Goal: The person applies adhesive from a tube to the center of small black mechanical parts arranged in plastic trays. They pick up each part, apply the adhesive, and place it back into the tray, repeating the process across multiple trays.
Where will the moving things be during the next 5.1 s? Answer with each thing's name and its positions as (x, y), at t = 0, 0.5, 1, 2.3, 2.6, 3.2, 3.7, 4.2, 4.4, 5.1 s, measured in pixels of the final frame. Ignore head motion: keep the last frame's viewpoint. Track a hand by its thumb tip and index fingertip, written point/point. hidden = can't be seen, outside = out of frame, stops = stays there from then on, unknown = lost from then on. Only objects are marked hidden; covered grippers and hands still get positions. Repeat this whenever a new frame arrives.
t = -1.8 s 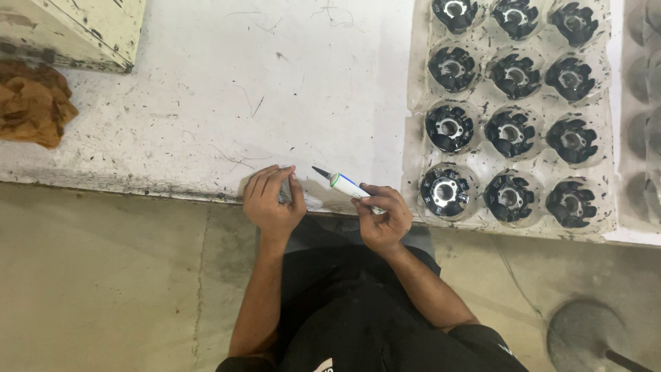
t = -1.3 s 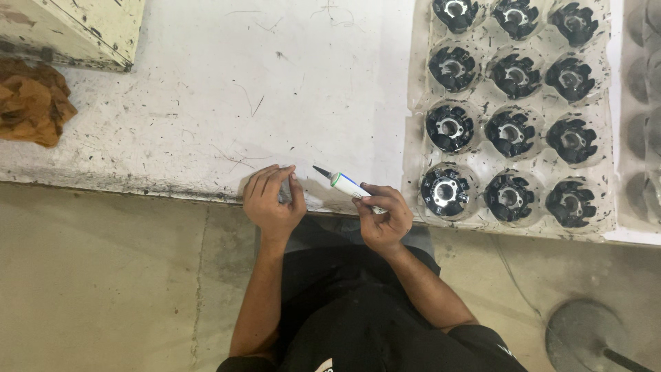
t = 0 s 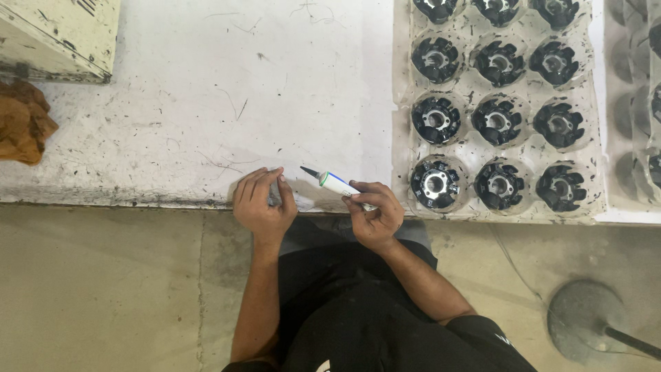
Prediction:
white and blue adhesive tube: (338, 186) (338, 185) (339, 186) (342, 182) (339, 194) (322, 220) (272, 214) (230, 168) (242, 164) (217, 189)
left hand: (276, 178)/(279, 172) (277, 178)/(280, 172) (279, 178)/(281, 172) (278, 177)/(280, 170) (279, 175)/(280, 168) (306, 234)/(315, 202) (286, 208)/(292, 201) (265, 157)/(253, 164) (272, 143)/(258, 158) (234, 166)/(229, 177)
right hand: (347, 197)/(357, 196) (347, 196)/(357, 196) (349, 196)/(357, 197) (352, 195)/(364, 193) (351, 205)/(361, 199) (339, 233)/(348, 221) (329, 239)/(335, 217) (365, 67)/(368, 43) outside outside

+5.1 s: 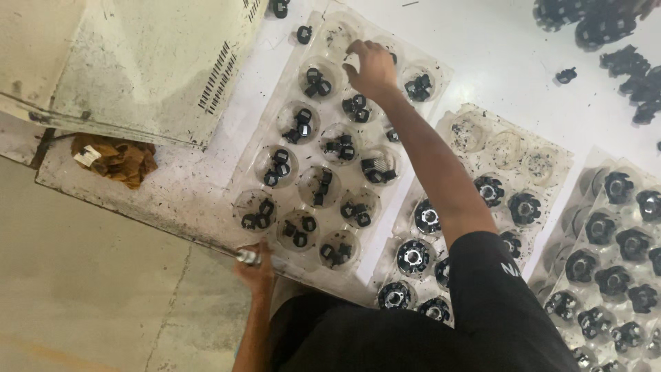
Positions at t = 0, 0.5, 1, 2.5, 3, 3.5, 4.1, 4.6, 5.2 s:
white and blue adhesive tube: (247, 256) (196, 242) (199, 241) (201, 239) (212, 261) (257, 258) (236, 256) (171, 264) outside
clear plastic tray of small black parts: (339, 147) (339, 147) (339, 147) (339, 147) (339, 147) (335, 149) (326, 165) (302, 186) (158, 272)
small black part: (304, 35) (303, 31) (287, 9) (338, 31) (338, 50) (338, 50) (338, 50) (346, 80) (208, 163)
small black part: (280, 8) (280, 8) outside (338, 21) (342, 32) (342, 32) (342, 32) (346, 62) (206, 141)
left hand: (262, 242)/(257, 249) (204, 221)/(204, 231) (209, 220)/(209, 226) (210, 219)/(210, 227) (228, 245)/(229, 244) (282, 250)/(268, 253) (258, 246)/(246, 251) (199, 260)/(182, 262) outside
right hand: (346, 66)/(350, 50) (306, 27)/(294, 4) (284, 16)/outside (334, 45)/(338, 17) (384, 7)/(370, 21) (389, 30)/(396, 21) (404, 59)/(418, 54) (410, 101)/(422, 98) (279, 221)/(292, 220)

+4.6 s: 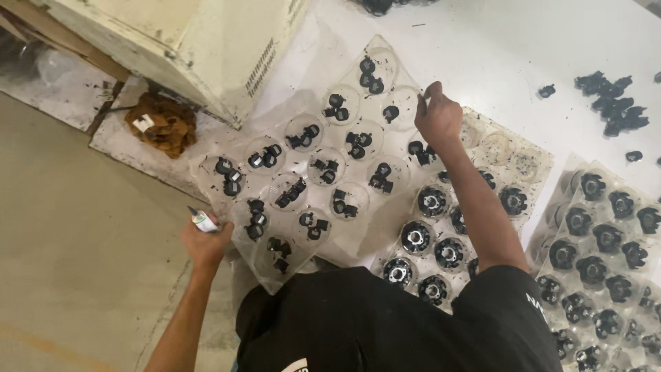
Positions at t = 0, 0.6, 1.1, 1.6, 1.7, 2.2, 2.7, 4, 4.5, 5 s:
white and blue adhesive tube: (205, 222) outside outside outside outside outside outside outside outside outside
clear plastic tray of small black parts: (319, 170) (169, 242) (37, 272) outside outside outside outside outside outside outside
small black part: (366, 80) (259, 125) (81, 126) outside outside outside hidden hidden hidden hidden
small black part: (367, 65) (261, 106) (70, 107) outside outside outside hidden hidden hidden hidden
left hand: (228, 222)/(214, 222) outside outside outside outside outside outside outside outside outside
right hand: (420, 97)/(429, 94) (318, 169)/(329, 166) (131, 141)/(135, 134) outside outside outside outside outside outside outside

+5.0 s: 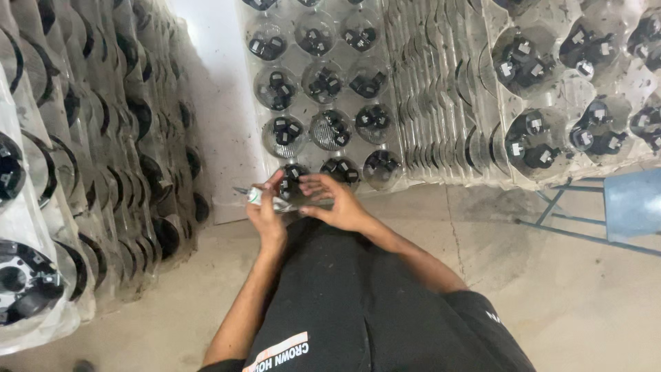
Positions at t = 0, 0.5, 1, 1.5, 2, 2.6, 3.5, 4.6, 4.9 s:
white and blue adhesive tube: (259, 197) (338, 164) (340, 170) (360, 171) (379, 203) (383, 200) (382, 202) (385, 195) (385, 188)
small black part: hidden (289, 184) (288, 182) (280, 188) (314, 196) (320, 188) (323, 182) (337, 192) (330, 186)
left hand: (266, 186)/(274, 183) (292, 186)/(273, 175) (295, 185)/(279, 180) (306, 196)/(299, 185) (322, 203)/(304, 180) (326, 199)/(310, 171) (332, 193)/(316, 165) (328, 202)/(339, 176) (324, 196)/(321, 176)
right hand: (306, 213)/(304, 181) (347, 169)/(344, 158) (356, 174)/(357, 162) (377, 177)/(388, 162) (394, 203)/(411, 207) (407, 199)/(413, 208) (406, 205)/(409, 214) (413, 197)/(414, 206) (407, 188)/(415, 194)

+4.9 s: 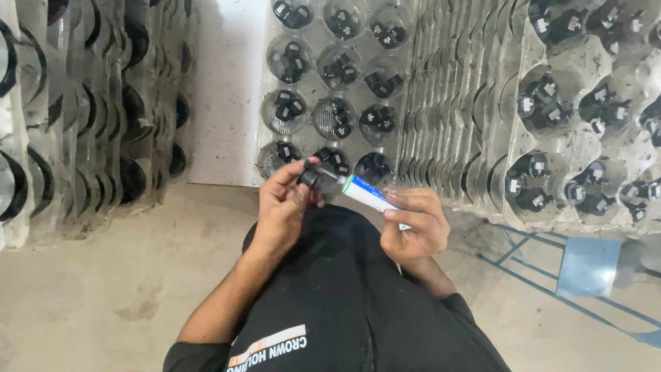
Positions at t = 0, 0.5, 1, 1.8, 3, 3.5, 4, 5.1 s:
white and blue adhesive tube: (367, 195) (380, 185) (375, 178) (385, 214) (385, 216) (392, 213) (381, 211) (383, 207)
small black part: (312, 178) (273, 170) hidden hidden (276, 170) (276, 170) (276, 170) hidden
small black part: (292, 158) (292, 158) (289, 154) (314, 209) (325, 185) (338, 192) (337, 196) (296, 175)
left hand: (304, 187)/(306, 166) (281, 180)/(266, 164) (294, 163)/(295, 156) (322, 192)/(315, 169) (324, 193)/(320, 158) (332, 202)/(332, 173) (324, 204)/(336, 179) (291, 182)/(292, 165)
right hand: (389, 201)/(395, 210) (391, 192)/(405, 198) (387, 186)/(398, 188) (396, 218)/(417, 230) (404, 219)/(410, 233) (410, 217)/(419, 233) (404, 218)/(408, 230) (396, 214)/(408, 223)

